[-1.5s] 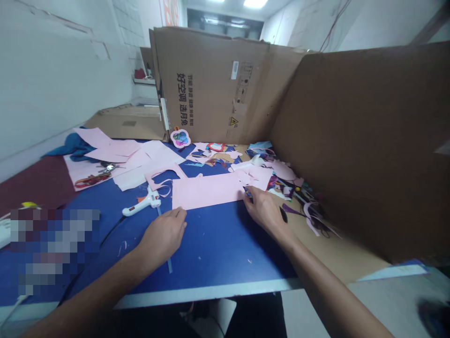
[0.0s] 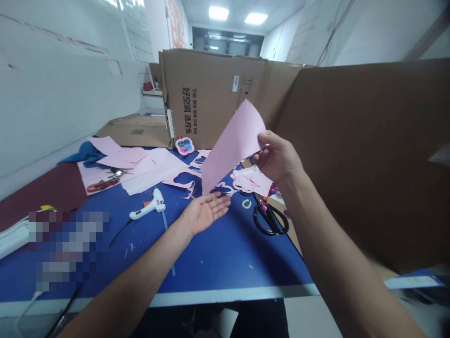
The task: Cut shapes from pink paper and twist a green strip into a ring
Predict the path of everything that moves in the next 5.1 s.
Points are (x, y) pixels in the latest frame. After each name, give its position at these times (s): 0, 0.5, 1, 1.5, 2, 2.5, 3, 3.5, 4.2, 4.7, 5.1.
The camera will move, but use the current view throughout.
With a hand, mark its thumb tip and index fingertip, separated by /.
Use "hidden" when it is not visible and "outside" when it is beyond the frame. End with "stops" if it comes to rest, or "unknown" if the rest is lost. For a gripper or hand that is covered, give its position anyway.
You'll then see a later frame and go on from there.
pink paper sheet: (233, 146) (218, 177) (187, 179) (186, 179) (186, 178) (201, 174) (203, 177) (188, 178) (189, 181) (186, 175) (182, 175)
small black scissors: hidden hidden (228, 189) (239, 182) (233, 209) (231, 198) (230, 201) (219, 201) (199, 215) (199, 220) (203, 218)
left hand: (216, 199)/(222, 194) (199, 185)/(197, 176) (184, 179)/(183, 170) (174, 178)/(177, 171) (170, 178)/(175, 170) (166, 173)/(178, 167) (200, 183)/(204, 177) (194, 184)/(198, 179) (193, 184)/(191, 190) (184, 180)/(182, 188) (185, 179)/(187, 172)
right hand: (258, 137)/(264, 141) (257, 163)/(257, 167) (231, 192)/(232, 192) (245, 190)/(239, 183) (219, 196)/(223, 206) (225, 181)/(220, 178) (225, 185)/(221, 180) (211, 204)/(211, 208) (191, 208)/(199, 221) (199, 224)/(190, 219) (200, 225)/(194, 222)

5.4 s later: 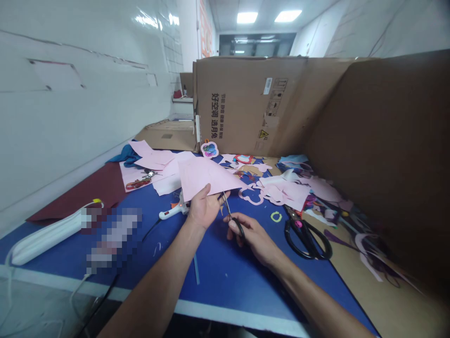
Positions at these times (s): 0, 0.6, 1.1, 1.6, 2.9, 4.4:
pink paper sheet: (207, 177) (214, 177) (214, 180) (216, 181) (215, 181) (220, 184)
left hand: (211, 184)/(212, 174) (213, 185)/(217, 175) (214, 186)/(222, 180) (216, 188)/(225, 181) (217, 189)/(222, 180) (221, 191)/(232, 187)
right hand: (229, 222)/(223, 223) (227, 217)/(222, 220) (228, 217)/(223, 217) (229, 217)/(224, 216) (228, 218)/(224, 216) (229, 221)/(238, 212)

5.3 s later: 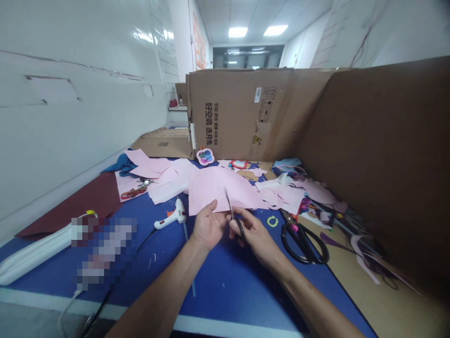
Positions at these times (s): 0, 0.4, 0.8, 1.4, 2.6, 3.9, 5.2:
pink paper sheet: (219, 190) (217, 191) (218, 192) (217, 193) (221, 193) (228, 187) (224, 200)
small black scissors: (233, 215) (233, 214) (234, 215) (233, 215) (235, 212) (245, 205) (245, 216)
left hand: (219, 200)/(235, 203) (220, 201)/(233, 209) (223, 201)/(237, 207) (221, 202)/(235, 203) (222, 201)/(236, 209) (193, 183)/(204, 176) (215, 198)/(215, 191)
right hand: (229, 221)/(226, 213) (229, 221)/(225, 220) (229, 221)/(229, 221) (227, 222)/(234, 219) (232, 219)/(227, 223) (240, 213)/(241, 219) (237, 221)/(241, 232)

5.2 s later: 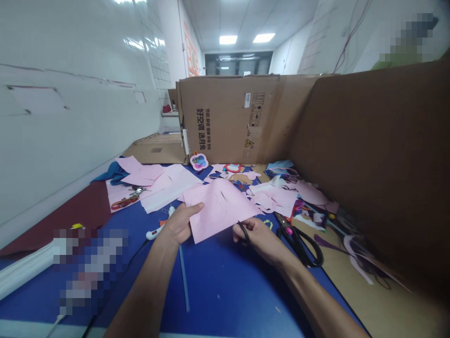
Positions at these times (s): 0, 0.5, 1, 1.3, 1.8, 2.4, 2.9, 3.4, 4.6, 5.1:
pink paper sheet: (217, 207) (220, 210) (220, 209) (220, 211) (220, 211) (213, 214) (208, 210) (198, 202) (204, 205) (226, 206)
small black scissors: (239, 223) (241, 227) (241, 226) (241, 224) (240, 221) (236, 212) (233, 230) (229, 244) (232, 256) (232, 256)
pink paper offcut: hidden hidden hidden hidden hidden (251, 202) (253, 220) (253, 220) (237, 194) (250, 202)
left hand: (207, 206)/(208, 198) (209, 206)/(209, 198) (209, 205)/(208, 196) (209, 206)/(209, 198) (211, 207)/(210, 199) (211, 208)/(211, 201) (206, 205)/(205, 196) (195, 198)/(193, 188) (201, 200)/(200, 195) (218, 206)/(218, 208)
right hand: (230, 229)/(236, 239) (230, 233)/(233, 233) (229, 229)/(235, 232) (230, 227)/(232, 230) (231, 215)/(229, 220) (228, 214)/(230, 219) (222, 231)/(222, 234) (239, 266)/(235, 259) (247, 194)/(249, 191) (237, 205)/(242, 207)

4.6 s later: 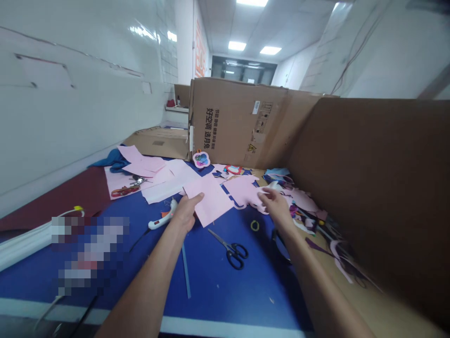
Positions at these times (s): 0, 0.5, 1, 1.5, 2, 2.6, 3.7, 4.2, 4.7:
pink paper sheet: (208, 199) (230, 202) (228, 203) (228, 205) (233, 203) (234, 201) (228, 212) stops
pink paper offcut: (243, 192) (257, 199) stops
left hand: (207, 194)/(205, 189) (224, 201)/(222, 203) (223, 201)/(218, 205) (218, 198)/(213, 204) (220, 195)/(215, 200) (227, 206)/(224, 208) (224, 200)/(220, 204) unknown
right hand: (250, 193)/(250, 191) (241, 201)/(243, 205) (240, 202)/(243, 207) (239, 203)/(241, 208) (243, 202)/(246, 207) stops

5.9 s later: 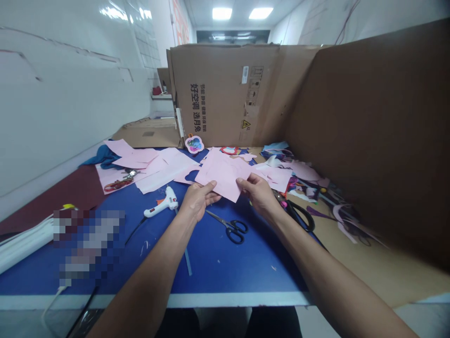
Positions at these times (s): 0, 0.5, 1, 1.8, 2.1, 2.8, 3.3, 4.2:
pink paper sheet: (223, 175) (226, 185) (209, 176) (200, 170) (197, 167) (216, 172) (188, 163) (197, 165)
small black scissors: (231, 227) (231, 227) (231, 227) (222, 213) (227, 197) (222, 202) (224, 189) (225, 186)
left hand: (217, 182)/(217, 182) (219, 187)/(220, 187) (207, 179)/(207, 174) (199, 175)/(198, 170) (199, 173)/(197, 169) (214, 177)/(214, 175) (189, 168)/(185, 164) (199, 169)/(195, 165)
right hand: (236, 180)/(237, 178) (240, 186)/(238, 180) (243, 201)/(242, 201) (236, 221)/(229, 216) (229, 200)/(226, 192) (215, 200)/(213, 198) (220, 195)/(219, 190) (220, 192)/(220, 190)

